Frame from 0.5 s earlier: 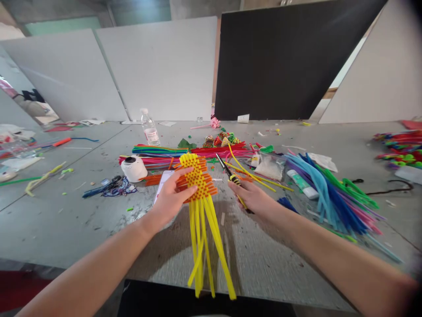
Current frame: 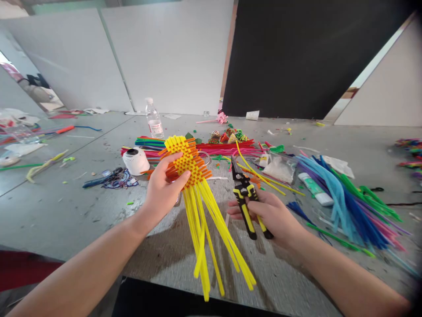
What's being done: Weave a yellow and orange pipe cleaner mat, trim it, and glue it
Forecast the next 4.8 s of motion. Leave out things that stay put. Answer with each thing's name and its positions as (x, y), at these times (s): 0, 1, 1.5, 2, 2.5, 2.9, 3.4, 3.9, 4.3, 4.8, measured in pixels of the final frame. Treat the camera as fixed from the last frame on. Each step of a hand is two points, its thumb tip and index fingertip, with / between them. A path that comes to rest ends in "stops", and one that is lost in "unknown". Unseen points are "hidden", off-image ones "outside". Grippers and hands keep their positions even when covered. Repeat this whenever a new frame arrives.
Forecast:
yellow and orange woven pipe cleaner mat: (189, 169) (196, 177) (196, 177) (196, 178) (195, 177) (194, 177) (190, 167) (189, 169) (190, 172) (196, 175)
black and yellow snips: (244, 194) (255, 195) (255, 198) (255, 199) (245, 209) (252, 210) (250, 203) (242, 210) stops
left hand: (189, 170)/(181, 156) (196, 179)/(191, 166) (196, 180)/(191, 166) (196, 181)/(191, 167) (197, 180)/(191, 167) (196, 180)/(190, 167) (194, 174)/(182, 159) (195, 178)/(178, 161) (196, 179)/(180, 162) (199, 184)/(185, 167)
right hand: (240, 206)/(237, 200) (258, 184)/(243, 200) (263, 185)/(246, 209) (257, 185)/(248, 212) (252, 200)/(239, 204) (233, 226)/(244, 200) (242, 217)/(243, 221) (238, 228)/(245, 226) (237, 229)/(241, 227) (236, 229)/(241, 229)

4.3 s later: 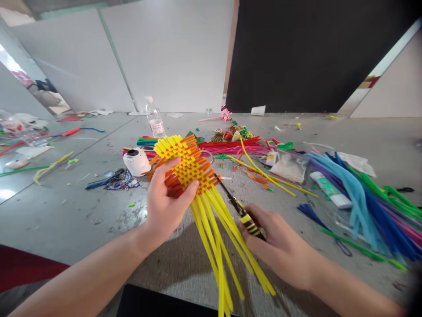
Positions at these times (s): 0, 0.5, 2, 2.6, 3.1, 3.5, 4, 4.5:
yellow and orange woven pipe cleaner mat: (190, 173) (196, 177) (196, 177) (196, 178) (200, 182) (204, 185) (205, 187) (207, 189)
left hand: (196, 181)/(179, 163) (200, 187)/(184, 168) (201, 188)/(186, 167) (203, 188)/(188, 167) (206, 192)/(193, 169) (209, 196)/(197, 172) (210, 198)/(199, 173) (212, 201)/(200, 175)
right hand: (242, 235)/(246, 233) (240, 236)/(246, 236) (239, 240)/(245, 241) (236, 234)/(243, 237) (236, 233)/(244, 237) (235, 231)/(243, 232) (234, 230)/(240, 230) (235, 229)/(240, 226)

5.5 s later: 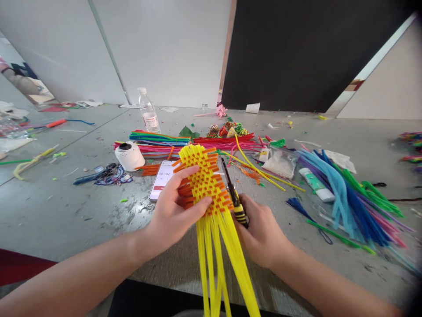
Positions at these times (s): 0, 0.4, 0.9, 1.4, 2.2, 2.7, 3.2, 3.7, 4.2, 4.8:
yellow and orange woven pipe cleaner mat: (205, 186) (208, 189) (209, 190) (208, 190) (211, 195) (217, 194) (224, 207) (181, 162) (187, 173) (190, 178)
black and yellow snips: (237, 204) (236, 203) (235, 204) (239, 201) (238, 199) (255, 190) (257, 196) (236, 208) (231, 214) (243, 190)
left hand: (211, 197)/(198, 171) (213, 201)/(202, 174) (215, 203)/(204, 175) (214, 201)/(203, 174) (217, 207)/(208, 179) (207, 190)/(198, 171) (229, 209)/(232, 202) (172, 153)/(174, 143) (202, 174)/(197, 166) (192, 169)/(195, 165)
right hand: (229, 216)/(235, 216) (226, 216)/(229, 211) (227, 216)/(232, 215) (226, 212)/(229, 209) (227, 213)/(238, 213) (234, 204)/(238, 193) (237, 210)/(229, 200) (226, 222)/(229, 216) (225, 230)/(224, 220) (235, 199)/(248, 187)

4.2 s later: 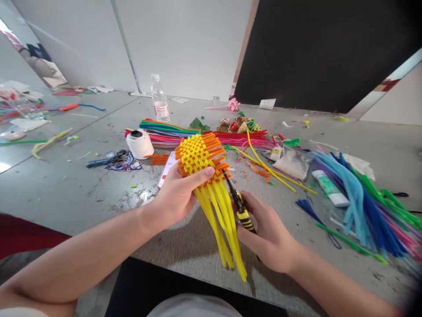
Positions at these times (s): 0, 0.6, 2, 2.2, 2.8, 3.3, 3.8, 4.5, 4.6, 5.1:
yellow and orange woven pipe cleaner mat: (202, 164) (204, 170) (201, 167) (202, 168) (208, 171) (207, 168) (206, 169) (221, 178) (222, 178) (217, 176)
black and yellow snips: (241, 210) (252, 187) (281, 201) (281, 201) (281, 201) (281, 201) (281, 201) (281, 201) (281, 201) (261, 196)
left hand: (218, 167)/(212, 158) (207, 161)/(208, 157) (221, 176)/(220, 167) (212, 168)/(216, 163) (207, 161)/(213, 159) (198, 157)/(208, 157) (212, 164)/(214, 166) (220, 183)/(224, 172) (222, 183)/(224, 173) (223, 183)/(204, 156)
right hand: (234, 224)/(234, 214) (244, 195)/(257, 185) (226, 176)/(217, 173) (230, 176)/(220, 173) (238, 174)/(231, 169) (227, 182)/(223, 182) (227, 183)/(222, 179) (232, 171)/(230, 172) (234, 170)/(231, 174) (225, 173)/(227, 180)

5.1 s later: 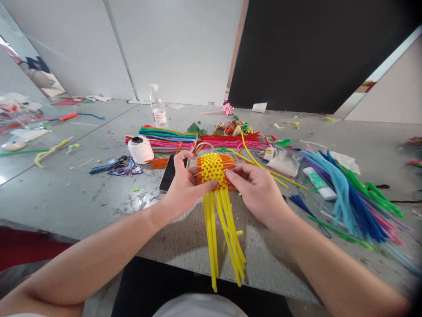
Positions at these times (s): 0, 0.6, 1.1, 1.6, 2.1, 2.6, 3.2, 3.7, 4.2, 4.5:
yellow and orange woven pipe cleaner mat: (215, 175) (206, 172) (193, 157) (195, 158) (197, 160) (199, 161) (199, 161) (204, 166) stops
black and yellow snips: (255, 193) (247, 193) (250, 189) (240, 197) stops
left hand: (220, 181)/(202, 158) (214, 176)/(207, 156) (200, 157)/(186, 146) (212, 164)/(194, 153) (212, 167)/(194, 156) (212, 167)/(196, 155) (212, 166)/(196, 155) (217, 173)/(217, 163) (217, 174)/(217, 165) (217, 173)/(212, 155)
right hand: (221, 172)/(224, 179) (252, 211)/(257, 198) (251, 203)/(242, 186) (237, 209)/(232, 193) (236, 210)/(231, 195) (236, 209)/(232, 203) (238, 209)/(239, 207) (238, 211)/(234, 204) (236, 210)/(235, 207) (235, 208)/(235, 207)

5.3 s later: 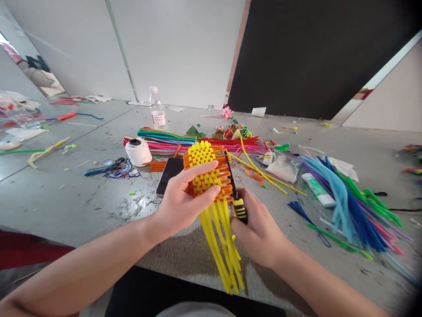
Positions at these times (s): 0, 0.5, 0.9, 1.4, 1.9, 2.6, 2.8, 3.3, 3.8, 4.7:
yellow and orange woven pipe cleaner mat: (207, 177) (207, 184) (209, 182) (214, 188) (214, 188) (215, 190) (215, 190) (199, 153) (236, 142) (253, 170)
black and yellow snips: (237, 202) (238, 202) (236, 201) (240, 202) (240, 202) (242, 201) (242, 194) (244, 182) (272, 207) (272, 207)
left hand: (219, 188)/(219, 166) (200, 175)/(207, 160) (198, 176)/(212, 160) (205, 188)/(224, 166) (205, 196)/(221, 166) (205, 191)/(221, 165) (205, 194)/(223, 168) (204, 152)/(186, 106) (265, 172)/(206, 66) (254, 181)/(257, 183)
right hand: (234, 216)/(229, 205) (233, 215)/(234, 212) (233, 217)/(228, 202) (232, 218)/(228, 202) (232, 215)/(229, 202) (232, 212)/(234, 205) (234, 206)/(238, 202) (240, 190)/(247, 177) (269, 154)/(255, 165) (252, 173)/(255, 171)

